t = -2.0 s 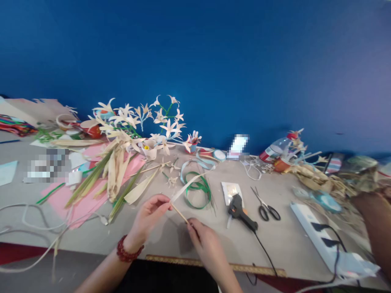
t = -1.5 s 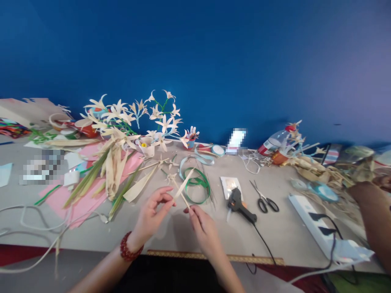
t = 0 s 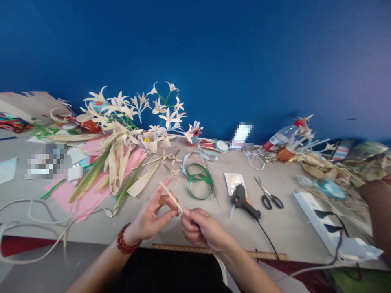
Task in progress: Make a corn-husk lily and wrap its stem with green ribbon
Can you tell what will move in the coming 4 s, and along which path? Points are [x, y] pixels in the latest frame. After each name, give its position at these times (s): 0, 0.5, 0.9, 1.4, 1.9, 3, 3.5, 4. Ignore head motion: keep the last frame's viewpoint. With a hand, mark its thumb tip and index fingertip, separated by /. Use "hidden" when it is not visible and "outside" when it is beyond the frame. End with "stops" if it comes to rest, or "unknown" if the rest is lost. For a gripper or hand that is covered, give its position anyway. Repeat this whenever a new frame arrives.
pale corn-husk strip: [179, 212] [181, 210] [186, 208] [183, 181] [196, 187] [180, 186] [175, 187] [176, 186]
thin wooden stick: [172, 198] [184, 191] [194, 190] [182, 206] hidden [199, 216] stops
black-handled scissors: [268, 195] [268, 195] [268, 195] [268, 195] [268, 195] [282, 198] [196, 223] [195, 223]
left hand: [174, 211]/[168, 177] [168, 207]/[168, 178] [169, 205]/[170, 181] [170, 198]/[169, 178] [186, 212]/[190, 203] [185, 194]/[182, 195] stops
right hand: [185, 208]/[199, 227] [195, 205]/[206, 228] [203, 204]/[214, 228] [191, 212]/[189, 208] [190, 211]/[188, 214] [279, 205]/[275, 203] [201, 240]/[198, 232] [196, 238]/[198, 231]

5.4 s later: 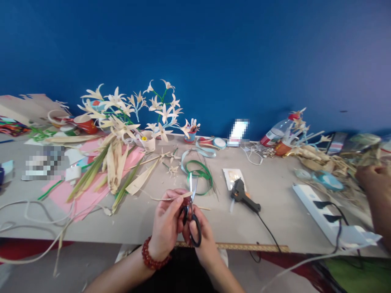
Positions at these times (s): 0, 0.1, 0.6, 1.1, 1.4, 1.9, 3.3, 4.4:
pale corn-husk strip: [174, 198] [174, 199] [173, 202] [174, 198] [174, 196] [173, 194] [176, 181] [180, 177]
black-handled scissors: [191, 208] [192, 208] [192, 206] [191, 208] [194, 213] [195, 215] [186, 213] [196, 197]
left hand: [181, 197]/[180, 202] [183, 197]/[181, 203] [185, 201]/[184, 205] [181, 198]/[180, 203] [180, 196]/[178, 200] [181, 195]/[179, 198] [179, 192]/[179, 185] [180, 194]/[177, 201]
right hand: [191, 221]/[183, 219] [192, 220]/[184, 220] [191, 217]/[182, 213] [190, 217]/[187, 225] [195, 225]/[192, 227] [195, 224]/[197, 227] [192, 219]/[194, 216] [189, 202]/[199, 195]

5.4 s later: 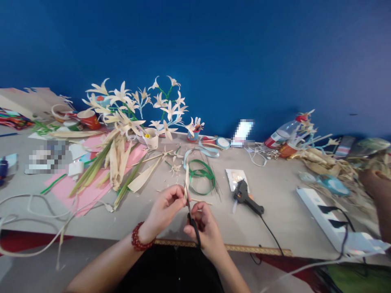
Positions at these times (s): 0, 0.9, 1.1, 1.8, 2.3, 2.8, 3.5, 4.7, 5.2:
pale corn-husk strip: [187, 179] [187, 179] [187, 180] [187, 180] [187, 179] [185, 181] [173, 198] [175, 190] [177, 193]
left hand: [186, 199]/[182, 205] [186, 198]/[182, 205] [187, 198]/[183, 204] [187, 197]/[183, 204] [187, 197]/[183, 204] [184, 197]/[180, 204] [176, 198]/[172, 203] [176, 191]/[176, 196] [179, 193]/[177, 200]
right hand: [185, 227]/[194, 215] [186, 227]/[195, 217] [187, 229]/[195, 218] [185, 226]/[195, 218] [186, 225]/[196, 217] [185, 223]/[194, 218] [182, 218]/[193, 210] [187, 227]/[188, 215] [185, 228]/[188, 216]

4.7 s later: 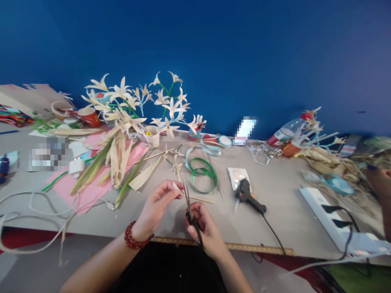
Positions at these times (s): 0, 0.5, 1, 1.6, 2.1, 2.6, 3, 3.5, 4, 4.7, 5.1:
pale corn-husk strip: [177, 189] [179, 192] [179, 192] [179, 193] [181, 198] [181, 198] [181, 200] [181, 198] [184, 202] [183, 196] [180, 191]
black-handled scissors: [191, 213] [190, 216] [190, 216] [191, 216] [190, 216] [190, 216] [191, 217] [191, 216] [203, 199] [201, 192] [192, 211]
left hand: [178, 190]/[178, 195] [182, 193]/[179, 199] [181, 193]/[178, 199] [182, 195]/[178, 199] [185, 200]/[180, 204] [185, 200]/[180, 204] [184, 201]/[179, 205] [184, 199]/[179, 204] [186, 204]/[181, 207] [187, 199]/[184, 202] [184, 193]/[182, 198]
right hand: [190, 227]/[190, 214] [187, 228]/[190, 216] [187, 227]/[191, 216] [186, 227]/[193, 215] [186, 230]/[192, 216] [188, 230]/[193, 218] [188, 228]/[194, 216] [188, 227]/[193, 216] [192, 213]/[200, 198] [188, 202]/[195, 189] [192, 223]/[190, 209]

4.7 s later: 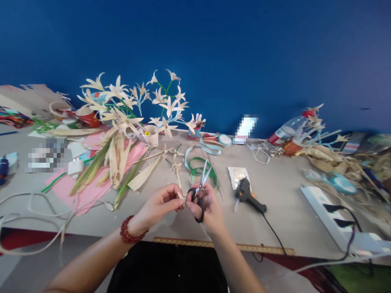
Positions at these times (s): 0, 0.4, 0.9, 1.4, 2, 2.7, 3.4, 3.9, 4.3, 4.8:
pale corn-husk strip: [181, 196] [177, 191] [178, 192] [178, 193] [178, 193] [175, 193] [179, 186] [182, 176] [180, 182] [181, 181]
black-handled scissors: [200, 192] [191, 212] [190, 214] [190, 215] [190, 217] [184, 208] [181, 206] stops
left hand: [185, 199]/[182, 202] [182, 193]/[180, 198] [181, 193]/[179, 198] [181, 194]/[179, 197] [180, 194]/[179, 198] [176, 193]/[174, 194] [179, 184]/[181, 182] [179, 176]/[179, 179] [177, 179]/[178, 183] [178, 179]/[180, 184]
right hand: [186, 202]/[194, 189] [190, 223]/[189, 209] [187, 234]/[187, 217] [186, 232]/[187, 217] [183, 231]/[189, 219] [182, 213]/[186, 204] [182, 184]/[183, 183] [183, 177]/[184, 178] [184, 181]/[183, 184] [185, 178]/[184, 183]

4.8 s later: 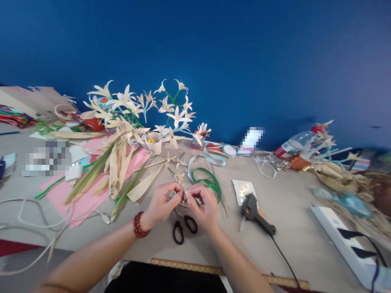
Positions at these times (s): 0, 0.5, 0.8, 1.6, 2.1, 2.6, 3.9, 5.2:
left hand: [182, 193]/[184, 199] [184, 193]/[187, 193] [177, 189]/[178, 194] [179, 190]/[181, 192] [180, 195]/[181, 201] [178, 194]/[178, 201] [176, 193]/[176, 200] [185, 195]/[184, 198]
right hand: [189, 193]/[188, 198] [193, 192]/[193, 197] [192, 195]/[192, 200] [195, 193]/[195, 197] [188, 194]/[187, 197] [201, 185]/[198, 184] [199, 186]/[196, 187] [190, 187]/[188, 193]

